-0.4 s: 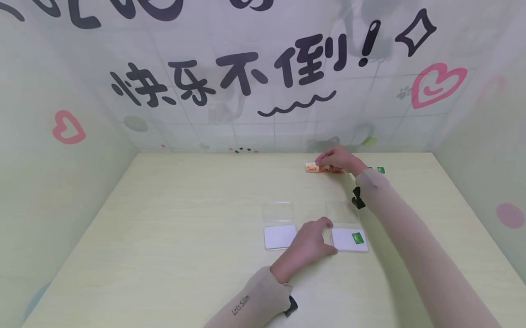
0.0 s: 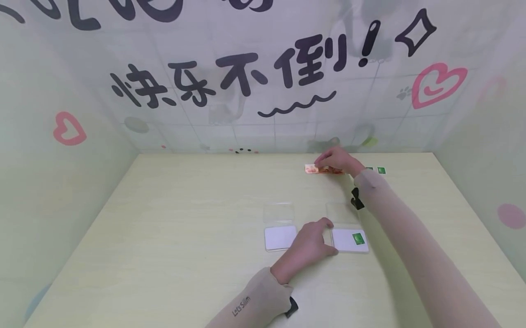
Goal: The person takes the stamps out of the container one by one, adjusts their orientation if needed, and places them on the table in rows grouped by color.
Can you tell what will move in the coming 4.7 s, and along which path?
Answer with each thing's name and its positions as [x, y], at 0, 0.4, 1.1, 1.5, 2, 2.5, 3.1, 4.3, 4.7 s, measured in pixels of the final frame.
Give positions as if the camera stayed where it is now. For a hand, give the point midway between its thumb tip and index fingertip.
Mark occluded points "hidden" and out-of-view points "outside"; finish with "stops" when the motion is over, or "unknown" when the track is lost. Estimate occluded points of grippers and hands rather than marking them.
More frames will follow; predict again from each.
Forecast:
right hand: [308, 165] [308, 165] [307, 165] [307, 165] [307, 164] [309, 164] [313, 164] [322, 174] [324, 178]

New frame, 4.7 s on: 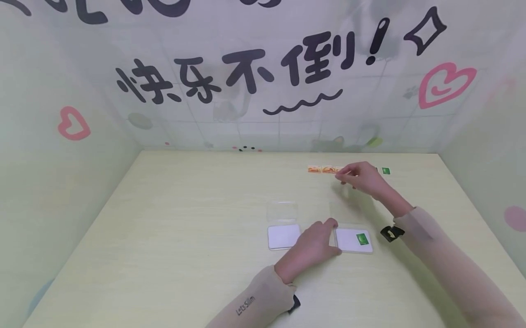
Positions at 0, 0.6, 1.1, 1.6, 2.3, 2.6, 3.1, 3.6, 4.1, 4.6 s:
right hand: [329, 177] [335, 178] [337, 181] [339, 186] [342, 191] [340, 193] [343, 200] [349, 209] [351, 216] [354, 222]

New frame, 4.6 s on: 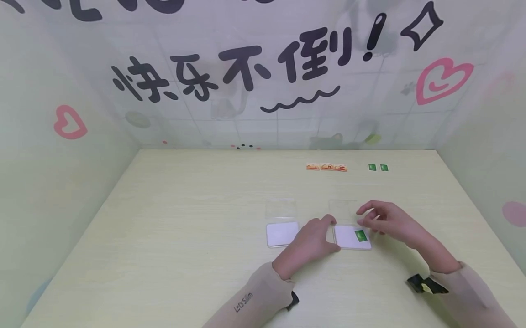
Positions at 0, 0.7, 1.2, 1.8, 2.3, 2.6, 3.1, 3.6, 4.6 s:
right hand: [352, 219] [355, 226] [356, 228] [357, 232] stops

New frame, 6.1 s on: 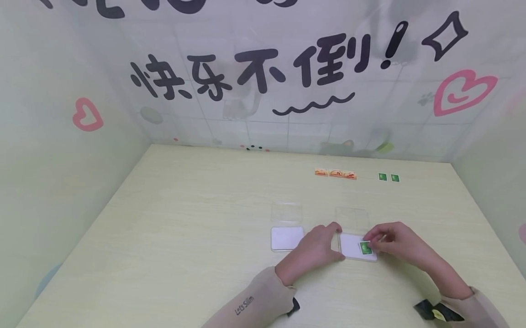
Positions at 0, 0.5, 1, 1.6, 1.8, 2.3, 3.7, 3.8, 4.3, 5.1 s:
green stamp: [366, 248] [367, 246] [369, 243] [373, 241] [374, 241] [375, 239] [375, 235] [375, 235] [377, 233] [376, 229]
right hand: [359, 244] [361, 242] [363, 239] [367, 237] [368, 237] [369, 235] [370, 231] [370, 231] [371, 229] [370, 225]

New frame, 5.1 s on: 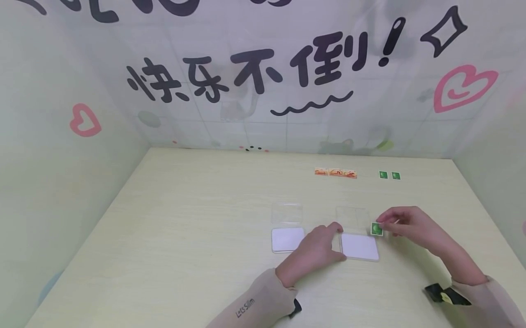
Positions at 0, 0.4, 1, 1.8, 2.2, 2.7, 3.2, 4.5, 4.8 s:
green stamp: [377, 229] [377, 227] [375, 223] [374, 218] [375, 214] [373, 210] [372, 206] [370, 198] [370, 196]
right hand: [371, 225] [372, 223] [369, 220] [368, 215] [369, 211] [368, 207] [366, 203] [365, 193] [365, 191]

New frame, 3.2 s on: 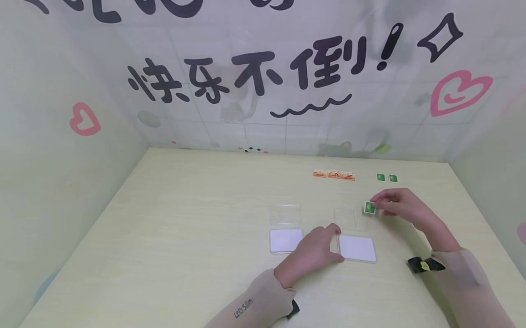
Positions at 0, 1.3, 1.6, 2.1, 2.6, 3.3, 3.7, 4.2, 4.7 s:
green stamp: [370, 208] [368, 200] [368, 197] [369, 194] [369, 191] [369, 186] [369, 184] [369, 182] [371, 179]
right hand: [364, 204] [363, 194] [363, 193] [364, 189] [364, 187] [364, 182] [364, 180] [364, 177] [365, 175]

